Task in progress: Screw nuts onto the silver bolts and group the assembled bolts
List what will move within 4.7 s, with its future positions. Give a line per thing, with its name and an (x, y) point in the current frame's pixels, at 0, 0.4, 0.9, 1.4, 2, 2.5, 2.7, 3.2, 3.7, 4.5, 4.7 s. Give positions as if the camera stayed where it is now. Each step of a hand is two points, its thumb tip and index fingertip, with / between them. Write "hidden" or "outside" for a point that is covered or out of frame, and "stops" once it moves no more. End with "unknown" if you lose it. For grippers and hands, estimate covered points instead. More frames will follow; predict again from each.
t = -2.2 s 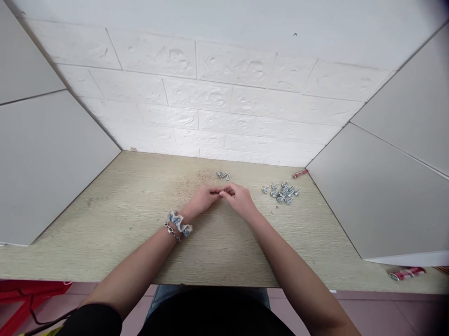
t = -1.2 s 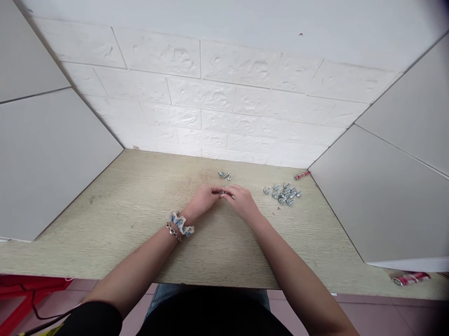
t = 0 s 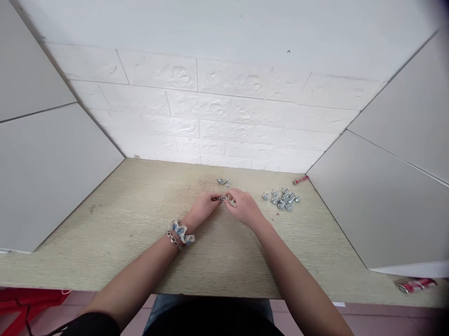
left hand: (223, 201)/(228, 200) (223, 202)/(228, 199) (223, 202)/(228, 199) (224, 202)/(228, 201) (225, 197)/(226, 188) (223, 191)/(223, 204) (222, 192)/(222, 204) (225, 196)/(222, 205) (224, 196)/(222, 205) (224, 200)/(220, 206) (217, 196)/(213, 202)
right hand: (227, 201)/(226, 201) (229, 194)/(233, 205) (228, 195)/(234, 207) (227, 197)/(234, 210) (228, 199)/(224, 196) (228, 198)/(225, 195) (228, 198)/(224, 195) (226, 197)/(226, 195) (226, 201)/(224, 195) (225, 205)/(224, 204) (234, 198)/(231, 196)

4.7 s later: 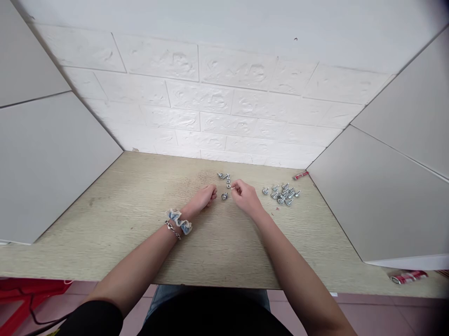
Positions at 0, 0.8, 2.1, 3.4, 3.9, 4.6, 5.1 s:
silver bolt: (224, 197) (225, 193) (225, 192) (223, 190) (223, 189) (228, 177) (228, 177)
left hand: (217, 189)/(213, 196) (225, 197)/(228, 195) (226, 196)/(232, 192) (225, 196)/(226, 178) (227, 196)/(227, 179) (227, 197)/(230, 182) (227, 198)/(232, 183)
right hand: (234, 192)/(231, 190) (235, 193)/(228, 189) (227, 195)/(225, 194) (223, 192)/(226, 197) (222, 190)/(224, 199) (228, 191)/(233, 187) (224, 194)/(231, 183)

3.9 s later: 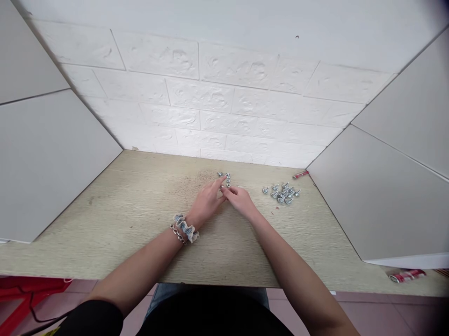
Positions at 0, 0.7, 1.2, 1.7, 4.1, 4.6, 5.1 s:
silver bolt: (223, 188) (228, 176) stops
left hand: (227, 195)/(227, 178) (227, 196)/(230, 181) (227, 197)/(232, 182) (229, 196)/(232, 184) (214, 190)/(224, 188) (211, 190)/(222, 189) (210, 190)/(221, 188)
right hand: (222, 189)/(224, 198) (228, 190)/(233, 186) stops

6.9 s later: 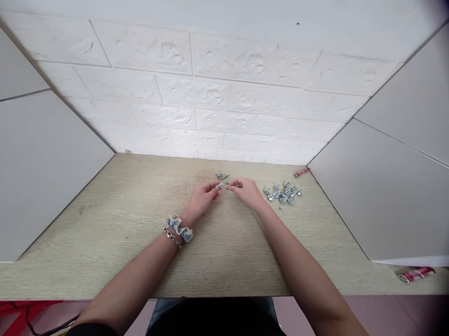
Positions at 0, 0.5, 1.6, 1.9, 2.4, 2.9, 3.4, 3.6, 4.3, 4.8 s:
flat silver washer: (229, 186) (223, 189) (222, 188) (220, 190) (220, 190) hidden hidden hidden hidden (221, 188)
left hand: (223, 188)/(223, 185) (226, 192)/(229, 190) (225, 192)/(226, 191) (224, 192)/(225, 194) (221, 192)/(225, 191) (221, 193)/(226, 191) (221, 193)/(225, 193) (220, 192)/(224, 192) (222, 193)/(225, 197) (221, 190)/(225, 189)
right hand: (230, 188)/(229, 188) (224, 185)/(222, 186) (229, 181)/(226, 184) (226, 190)/(228, 190) (225, 189)/(219, 186) (222, 192)/(216, 190) (222, 191)/(216, 189) (222, 192)/(216, 189) (221, 189)/(228, 196) (226, 187)/(227, 190)

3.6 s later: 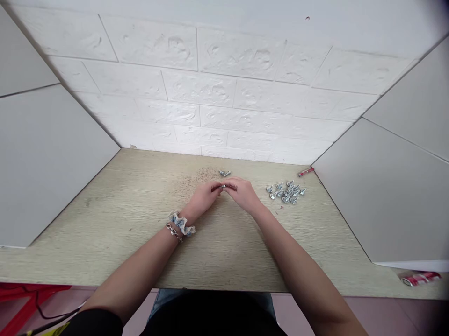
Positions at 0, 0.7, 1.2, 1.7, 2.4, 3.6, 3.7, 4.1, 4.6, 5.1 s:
right hand: (224, 189)/(218, 186) (223, 186)/(230, 193) (229, 184)/(229, 187) (228, 182)/(234, 195) (226, 189)/(223, 188) stops

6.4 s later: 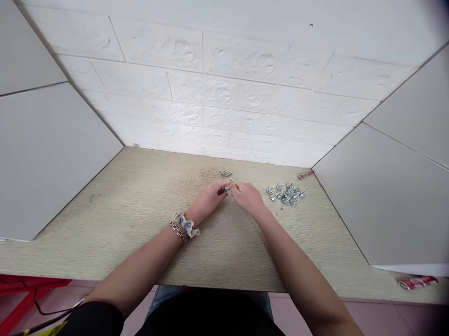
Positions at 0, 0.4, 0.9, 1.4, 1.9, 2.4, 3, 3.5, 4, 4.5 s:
left hand: (227, 193)/(230, 190) (228, 192)/(229, 193) (227, 192)/(229, 192) (224, 193)/(230, 189) (224, 193)/(230, 191) (227, 192)/(225, 175) (227, 194)/(229, 196) (226, 192)/(229, 193) (223, 182)/(225, 185) (222, 182)/(223, 184)
right hand: (229, 184)/(232, 196) (227, 185)/(232, 197) (227, 189)/(228, 191) (227, 192)/(224, 191) (225, 191)/(225, 192) (265, 180)/(264, 180) (269, 173)/(270, 172) (235, 174)/(233, 175) (223, 183)/(220, 180) (236, 186)/(236, 180)

